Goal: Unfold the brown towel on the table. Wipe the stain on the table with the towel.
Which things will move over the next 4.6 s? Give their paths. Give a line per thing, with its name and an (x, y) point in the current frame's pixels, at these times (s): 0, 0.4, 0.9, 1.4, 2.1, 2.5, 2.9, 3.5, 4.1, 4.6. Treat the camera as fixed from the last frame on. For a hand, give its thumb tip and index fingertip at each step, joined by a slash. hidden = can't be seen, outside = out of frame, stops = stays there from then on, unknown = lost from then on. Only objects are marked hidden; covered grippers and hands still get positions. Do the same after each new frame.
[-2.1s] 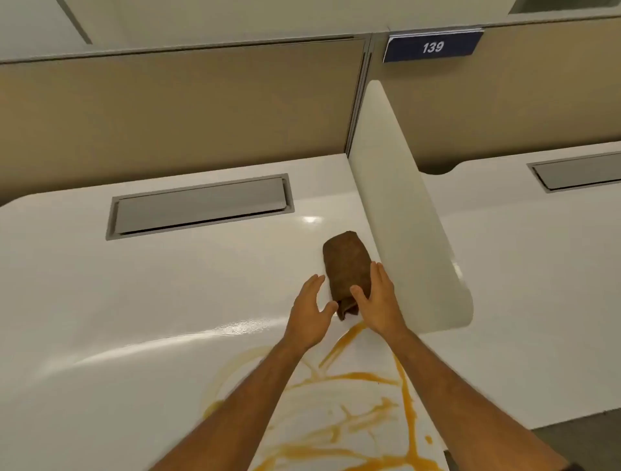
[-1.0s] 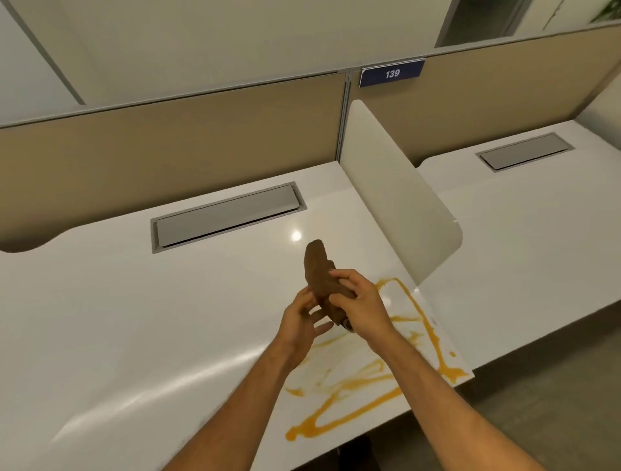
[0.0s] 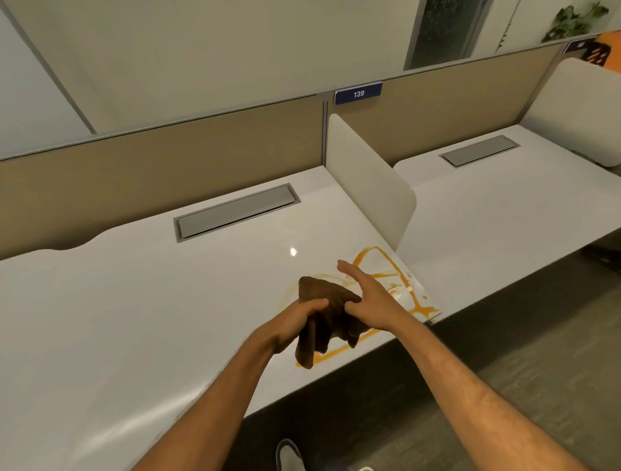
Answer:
brown towel: (328, 317) (335, 331) (345, 322) (334, 346) (312, 332) (333, 269) (328, 282) (290, 290) (308, 327) (321, 324)
left hand: (326, 299)/(337, 301) (323, 307)/(329, 313) (331, 340)/(309, 302) (309, 343)/(295, 311) (270, 327)/(268, 301) (264, 312)/(254, 293) (260, 318)/(248, 299) (258, 319)/(248, 299) (264, 332)/(255, 307) (268, 340)/(257, 314)
right hand: (338, 310)/(333, 265) (342, 303)/(345, 298) (355, 293)/(368, 273) (351, 357)/(355, 338) (329, 330)/(325, 315) (329, 290)/(334, 267) (308, 291)/(328, 271) (293, 304)/(280, 290) (318, 329)/(303, 313) (307, 330)/(321, 310)

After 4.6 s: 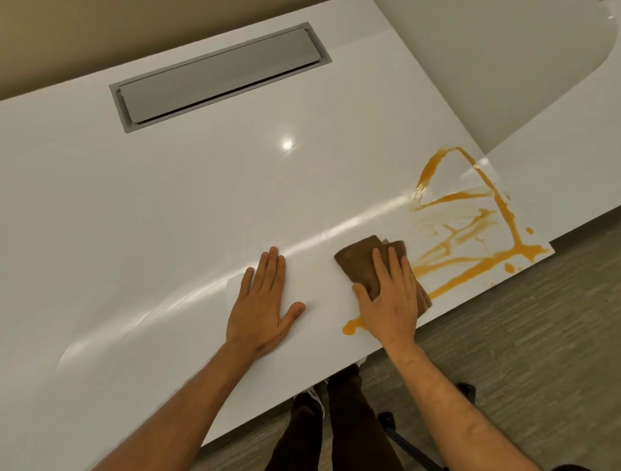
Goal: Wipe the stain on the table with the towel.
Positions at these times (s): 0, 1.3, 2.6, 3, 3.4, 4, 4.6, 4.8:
brown towel: (378, 272) (360, 303) (460, 268) (426, 252) (365, 243) (441, 290) (334, 349) (367, 299)
left hand: (301, 299)/(278, 257) (291, 294)/(274, 258) (342, 260)/(327, 222) (343, 260)/(328, 223) (340, 253)/(318, 218) (312, 287)/(297, 248) (304, 288)/(293, 253) (303, 268)/(289, 235)
right hand: (357, 281)/(377, 250) (373, 293)/(367, 277) (458, 271)/(469, 248) (397, 256)/(420, 225) (357, 267)/(342, 243) (442, 304)/(441, 270) (334, 363)/(314, 347) (388, 299)/(377, 268)

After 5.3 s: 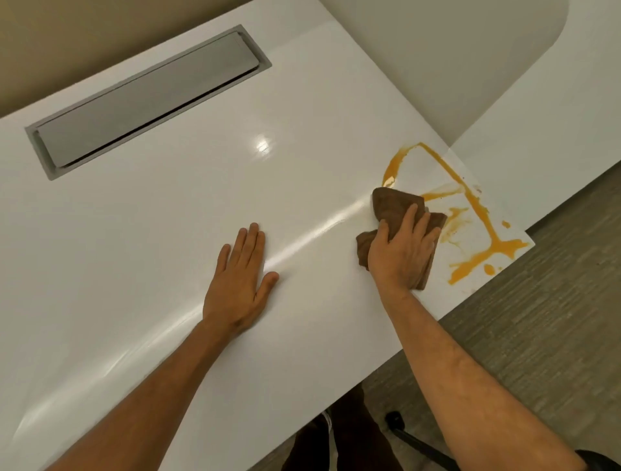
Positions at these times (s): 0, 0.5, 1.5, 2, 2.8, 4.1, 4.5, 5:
brown towel: (401, 231) (346, 202) (435, 160) (395, 158) (309, 319) (227, 257) (299, 352) (476, 352)
left hand: (273, 271)/(258, 233) (275, 269)/(260, 232) (273, 266)/(247, 229) (278, 268)/(248, 228) (265, 271)/(239, 228) (206, 326)/(166, 285) (248, 336)/(221, 285) (359, 313)/(345, 260)
right hand: (385, 223)/(417, 211) (324, 218)/(328, 184) (442, 167)/(451, 141) (375, 159)/(395, 131) (315, 338)/(287, 331) (232, 281)/(202, 262) (314, 371)/(284, 365) (478, 347)/(470, 327)

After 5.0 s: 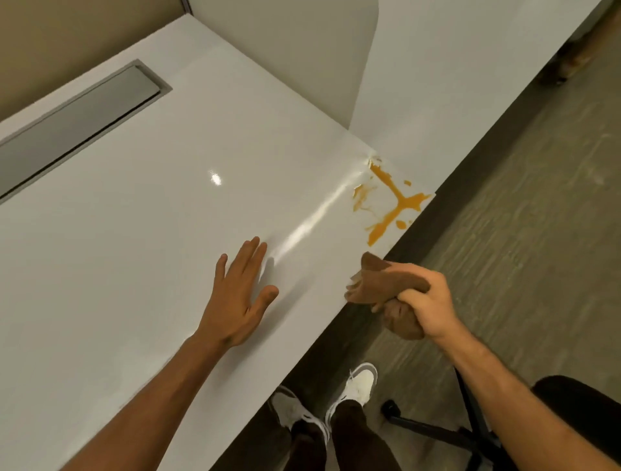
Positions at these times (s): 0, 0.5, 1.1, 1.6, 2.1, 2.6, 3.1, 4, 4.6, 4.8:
brown towel: (389, 293) (445, 198) (402, 213) (397, 212) (411, 210) (391, 237) (366, 235) (348, 224) (356, 201) (336, 201)
left hand: (274, 284)/(261, 243) (309, 243)/(286, 207) (312, 244)/(287, 207) (313, 242)/(288, 206) (313, 243)/(288, 206) (314, 242)/(289, 206) (317, 237)/(290, 201) (315, 240)/(289, 207) stops
right hand: (393, 290)/(375, 271) (453, 205)/(448, 179) (407, 218)/(399, 197) (407, 213)/(402, 193) (419, 212)/(411, 193) (408, 234)/(396, 220) (362, 253)/(362, 232) (329, 237)/(332, 212) (339, 204)/(349, 185) (319, 213)/(322, 188)

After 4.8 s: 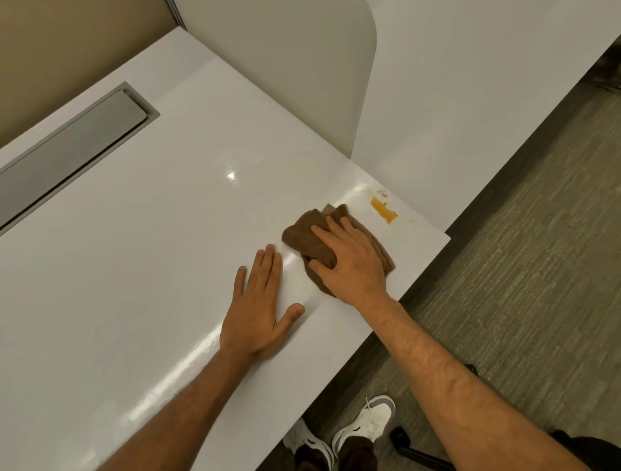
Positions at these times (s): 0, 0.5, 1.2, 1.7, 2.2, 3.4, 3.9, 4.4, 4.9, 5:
brown towel: (333, 247) (324, 300) (337, 249) (270, 258) (351, 293) (165, 304) (294, 374) (402, 221) (318, 204) (307, 219)
left hand: (302, 301)/(275, 254) (299, 306)/(267, 252) (243, 329)/(212, 284) (236, 329)/(206, 284) (235, 331)/(203, 284) (135, 347)/(97, 307) (182, 344)/(152, 295) (278, 289)/(255, 243) (282, 287)/(257, 240) (283, 287)/(257, 240)
right hand: (313, 261)/(318, 230) (317, 307)/(298, 285) (314, 255)/(331, 222) (246, 287)/(249, 252) (332, 306)/(342, 275) (151, 340)/(131, 313) (288, 391)/(272, 371) (400, 216)/(416, 199) (304, 207)/(305, 191) (299, 211)/(292, 202)

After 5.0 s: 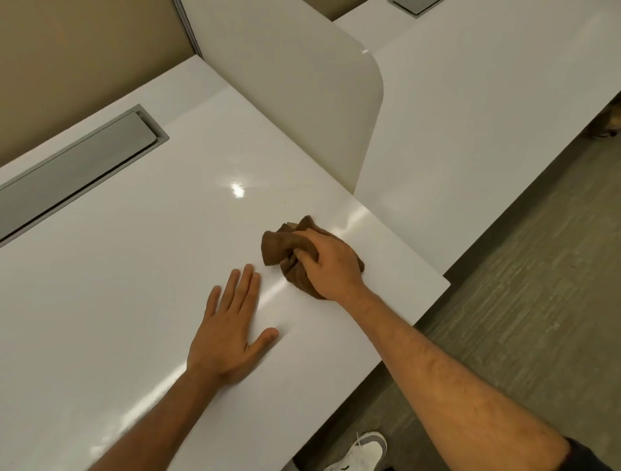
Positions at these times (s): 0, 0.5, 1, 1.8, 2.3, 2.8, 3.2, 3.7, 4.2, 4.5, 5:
brown towel: (306, 254) (297, 188) (288, 292) (310, 386) (242, 384) (281, 430) outside (360, 448) (427, 422) (457, 443) (347, 444)
left hand: (276, 324)/(254, 272) (277, 325)/(252, 273) (262, 316)/(231, 267) (188, 416)/(171, 350) (173, 419)/(158, 358) (184, 420)/(161, 360) (197, 433)/(179, 363) (335, 398)/(327, 323) (348, 380)/(342, 318) (347, 375)/(342, 318) (339, 370)/(341, 316)
right hand: (298, 247)/(292, 236) (272, 194)/(283, 170) (280, 312)/(265, 285) (315, 385)/(306, 375) (237, 420)/(219, 387) (284, 441)/(269, 402) outside/(257, 466) (356, 444)/(363, 414) (416, 417)/(434, 399) (453, 440)/(466, 430) (350, 434)/(372, 423)

